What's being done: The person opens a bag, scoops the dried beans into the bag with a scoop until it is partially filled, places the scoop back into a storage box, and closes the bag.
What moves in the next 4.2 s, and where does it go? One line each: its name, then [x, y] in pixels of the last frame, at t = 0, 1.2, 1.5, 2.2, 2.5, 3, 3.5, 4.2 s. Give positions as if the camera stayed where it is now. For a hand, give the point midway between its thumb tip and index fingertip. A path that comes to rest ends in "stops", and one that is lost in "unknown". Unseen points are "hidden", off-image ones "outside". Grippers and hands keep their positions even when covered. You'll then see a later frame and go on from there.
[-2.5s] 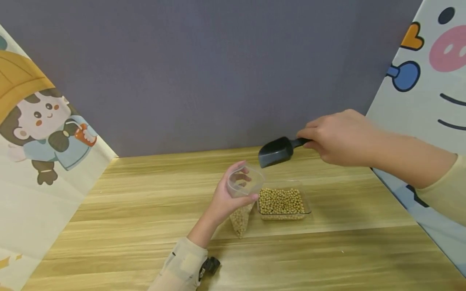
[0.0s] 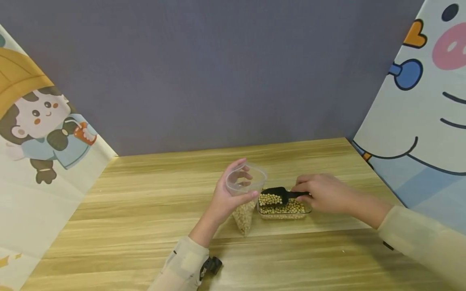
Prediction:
black plastic scoop: [277, 196] [288, 166] [283, 154] [261, 163] [259, 165] [268, 165] [299, 181] [296, 195]
right hand: [298, 198] [310, 168] [307, 154] [283, 156] [281, 158] [294, 161] [323, 181] [317, 193]

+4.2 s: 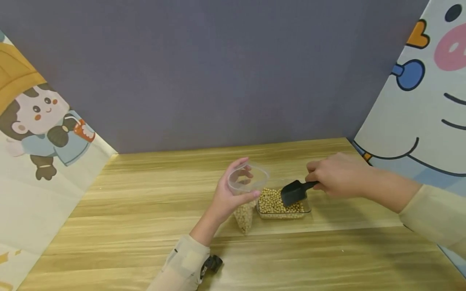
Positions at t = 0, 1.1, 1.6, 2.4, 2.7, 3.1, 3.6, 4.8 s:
black plastic scoop: [296, 192] [283, 196] [281, 197] [279, 198] [281, 196] [285, 191] [293, 161] [269, 154]
clear cone-shaped bag with round rim: [246, 194] [252, 187] stops
right hand: [316, 190] [301, 199] [300, 199] [298, 199] [300, 198] [304, 193] [316, 164] [293, 149]

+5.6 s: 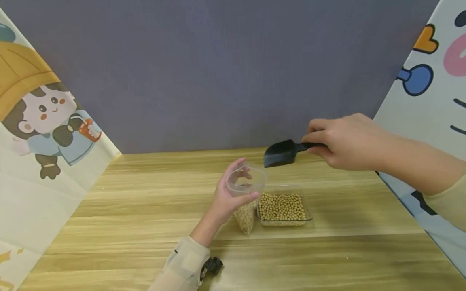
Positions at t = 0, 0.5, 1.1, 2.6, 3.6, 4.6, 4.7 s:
black plastic scoop: [282, 153] [303, 190] [296, 196] [280, 201] [282, 199] [293, 183] [291, 182]
right hand: [309, 153] [323, 189] [316, 198] [298, 204] [303, 200] [317, 187] [317, 186]

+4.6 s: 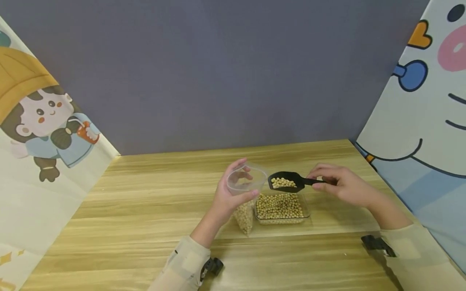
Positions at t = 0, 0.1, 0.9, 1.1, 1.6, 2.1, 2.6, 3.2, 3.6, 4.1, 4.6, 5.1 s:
black plastic scoop: [290, 181] [289, 180] [277, 156] [272, 158] [266, 161] [281, 153] [303, 180] [295, 193] [293, 192] [286, 200] [279, 205] [278, 206]
right hand: [314, 185] [314, 183] [303, 152] [296, 152] [290, 156] [307, 151] [320, 176] [309, 181] [312, 190] [306, 197] [297, 206] [297, 209]

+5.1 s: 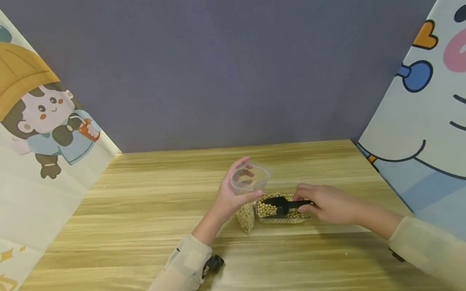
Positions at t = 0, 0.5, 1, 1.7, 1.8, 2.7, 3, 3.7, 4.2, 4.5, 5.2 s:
black plastic scoop: [280, 205] [284, 197] [296, 155] [269, 162] [269, 162] [300, 166] [301, 188] [288, 194] [277, 200] [275, 200] [279, 201]
right hand: [298, 209] [308, 200] [323, 159] [298, 158] [296, 158] [327, 168] [322, 188] [308, 195] [296, 203] [294, 202] [300, 201]

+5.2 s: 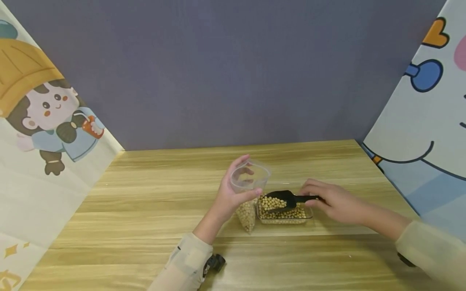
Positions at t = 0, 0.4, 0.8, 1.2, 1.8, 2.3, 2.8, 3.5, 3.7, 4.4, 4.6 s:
black plastic scoop: [282, 201] [293, 185] [284, 151] [271, 161] [278, 154] [306, 187] [298, 203] [284, 208] [281, 208] [287, 196] [293, 179]
right hand: [304, 202] [317, 187] [313, 150] [296, 151] [307, 147] [326, 182] [318, 199] [304, 211] [301, 213] [312, 198] [319, 182]

